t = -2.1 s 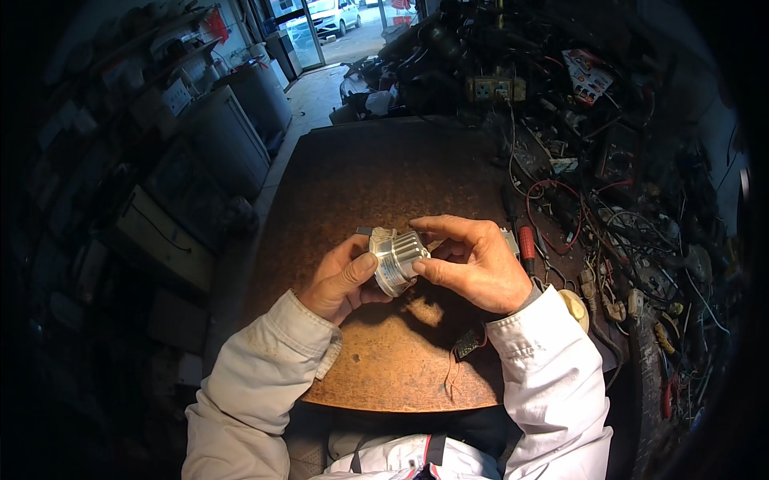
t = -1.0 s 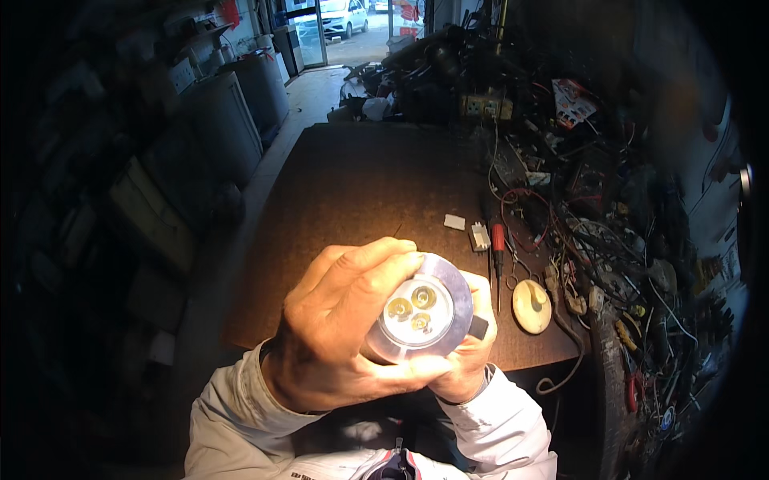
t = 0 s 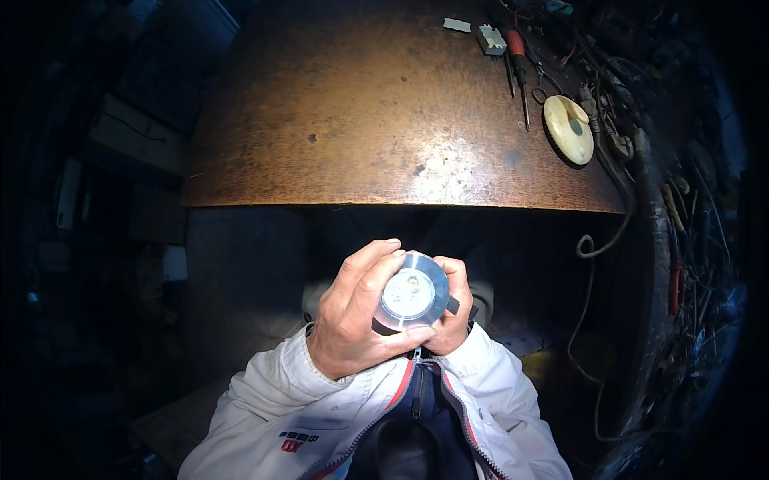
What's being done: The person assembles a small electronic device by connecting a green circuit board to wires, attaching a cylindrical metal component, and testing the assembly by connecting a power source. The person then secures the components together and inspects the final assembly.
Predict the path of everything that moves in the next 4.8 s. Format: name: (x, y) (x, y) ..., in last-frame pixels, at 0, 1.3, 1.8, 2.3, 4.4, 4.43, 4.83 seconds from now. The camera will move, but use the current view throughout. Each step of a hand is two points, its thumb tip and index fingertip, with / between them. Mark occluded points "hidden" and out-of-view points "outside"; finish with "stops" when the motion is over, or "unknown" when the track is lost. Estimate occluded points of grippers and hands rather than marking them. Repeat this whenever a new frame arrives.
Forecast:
silver LED spotlight assembly: (411, 292) (329, 272) (332, 269) (334, 273) (374, 263) (374, 263) (380, 266)
left hand: (431, 329)/(403, 252) (343, 330)/(296, 226) (348, 320)/(301, 225) (351, 322)/(302, 225) (386, 304)/(368, 217) (385, 304)/(364, 216) (383, 303)/(372, 219)
right hand: (383, 313)/(424, 268) (347, 294)/(341, 237) (347, 296)/(345, 236) (351, 299)/(346, 243) (398, 282)/(363, 237) (395, 281)/(363, 237) (405, 276)/(366, 243)

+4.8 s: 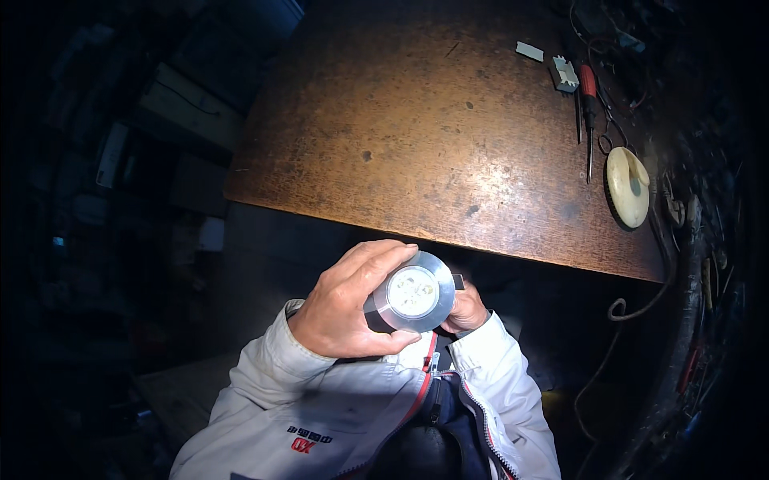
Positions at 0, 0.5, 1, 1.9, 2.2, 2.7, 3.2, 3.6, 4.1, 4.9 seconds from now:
silver LED spotlight assembly: (415, 292) (401, 288) (386, 283) (374, 286) (378, 286) (379, 287) (378, 294) (380, 296) stops
left hand: (410, 330)/(416, 248) (407, 331)/(396, 245) (385, 328)/(368, 239) (380, 331)/(356, 238) (382, 331)/(361, 237) (381, 336)/(363, 239) (367, 339)/(381, 251) (368, 334)/(387, 255) (372, 342)/(398, 261) (393, 346)/(365, 238)
right hand: (437, 305)/(405, 263) (423, 310)/(405, 259) (403, 305)/(390, 260) (387, 313)/(379, 264) (392, 309)/(383, 259) (396, 303)/(381, 263) (410, 300)/(379, 273) (411, 291)/(378, 278) (418, 291)/(381, 279) (415, 295)/(385, 273)

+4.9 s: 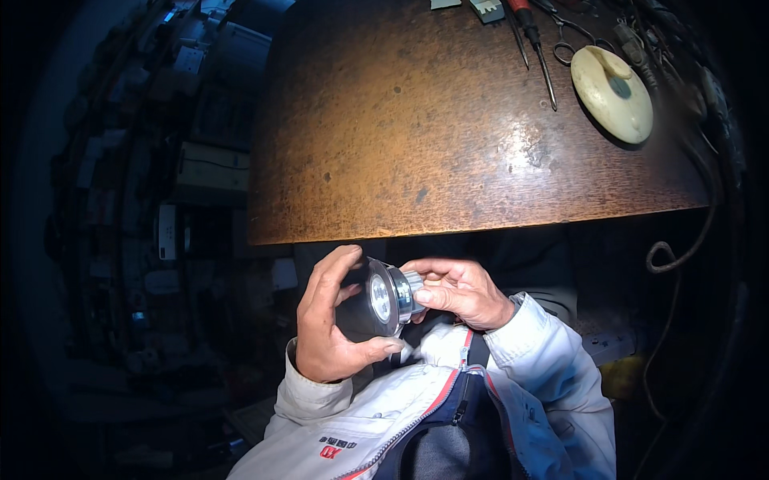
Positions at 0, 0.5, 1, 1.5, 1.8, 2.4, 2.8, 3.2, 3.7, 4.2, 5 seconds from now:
silver LED spotlight assembly: (390, 296) (395, 298) (402, 296) (404, 298) (405, 293) (412, 297) (407, 298) (406, 294) stops
left hand: (406, 343)/(354, 247) (402, 344)/(373, 253) (394, 330)/(387, 259) (406, 338)/(395, 262) (417, 366)/(379, 252) (412, 340)/(402, 268) (418, 342)/(384, 260) (426, 340)/(381, 255) (419, 337)/(383, 253) (419, 360)/(387, 253) (425, 334)/(391, 253)
right hand: (418, 290)/(395, 273) (425, 287)/(398, 274) (424, 282)/(401, 276) (425, 279)/(401, 279) (430, 278)/(402, 274) (436, 279)/(407, 271) (433, 282)/(406, 273) (438, 275)/(405, 270) (439, 277)/(408, 265) (438, 275)/(408, 269) (434, 281)/(411, 270)

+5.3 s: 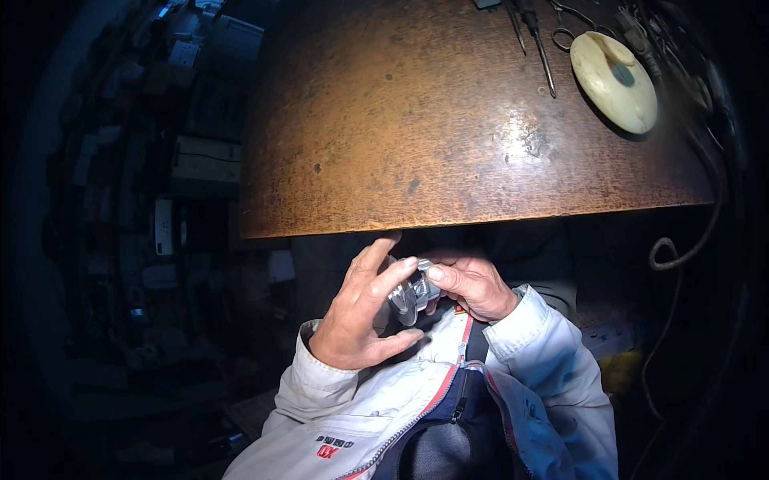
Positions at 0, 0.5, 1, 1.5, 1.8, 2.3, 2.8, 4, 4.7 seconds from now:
silver LED spotlight assembly: (412, 289) (413, 288) (395, 282) (387, 286) (390, 282) (405, 297) (401, 286) (415, 292) (394, 284)
left hand: (419, 333)/(400, 249) (409, 328)/(408, 250) (401, 325)/(360, 239) (371, 331)/(368, 245) (389, 335)/(365, 241) (412, 340)/(399, 254) (420, 321)/(388, 243) (424, 334)/(411, 248) (412, 346)/(374, 245)
right hand: (432, 267)/(404, 269) (436, 263)/(406, 269) (412, 297)/(406, 259) (401, 309)/(409, 257) (407, 302)/(398, 260) (436, 285)/(399, 268) (432, 292)/(397, 262) (446, 287)/(406, 271) (424, 296)/(400, 259)

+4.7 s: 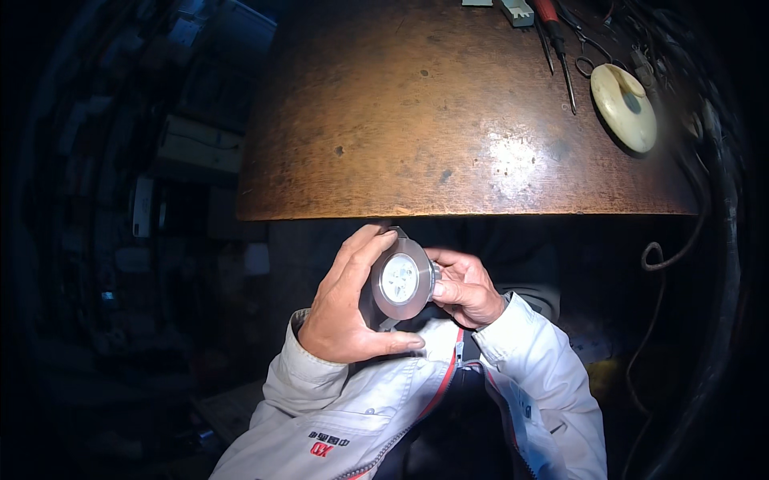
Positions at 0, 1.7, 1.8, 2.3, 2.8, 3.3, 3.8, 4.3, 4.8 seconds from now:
silver LED spotlight assembly: (402, 277) (212, 353) (212, 353) (215, 368) (211, 339) (208, 352) (208, 347) (213, 352) (214, 344)
left hand: (417, 340)/(390, 235) (189, 392)/(192, 281) (193, 388)/(194, 280) (197, 416)/(186, 299) (179, 366)/(216, 300) (174, 377)/(209, 306) (181, 372)/(219, 310) (182, 378)/(229, 325) (183, 369)/(237, 335)
right hand: (433, 290)/(405, 254) (243, 385)/(226, 350) (240, 391)/(221, 361) (251, 389)/(230, 361) (245, 391)/(227, 364) (254, 393)/(223, 371) (260, 380)/(217, 376) (264, 386)/(227, 370) (269, 379)/(225, 369)

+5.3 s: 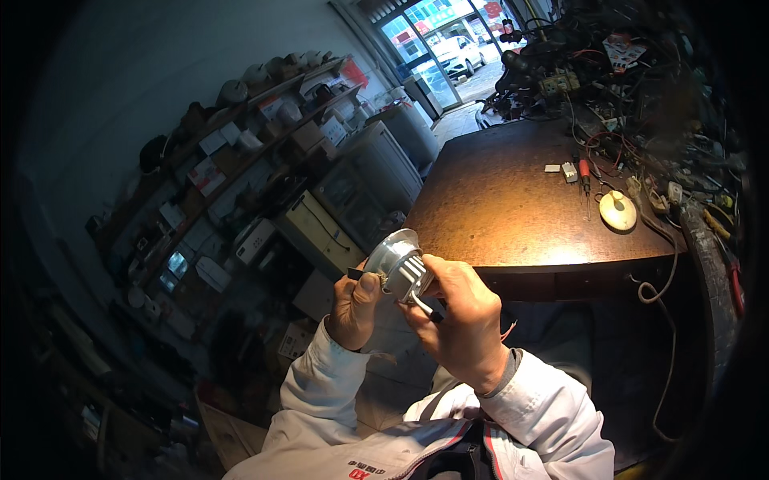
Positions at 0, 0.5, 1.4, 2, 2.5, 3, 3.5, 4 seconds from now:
left hand: (366, 277)/(388, 288) (368, 273)/(402, 273) (382, 270)/(406, 233) (381, 262)/(411, 252) (381, 261)/(412, 254) (378, 271)/(405, 246) (381, 264)/(404, 268) (380, 264)/(403, 273)

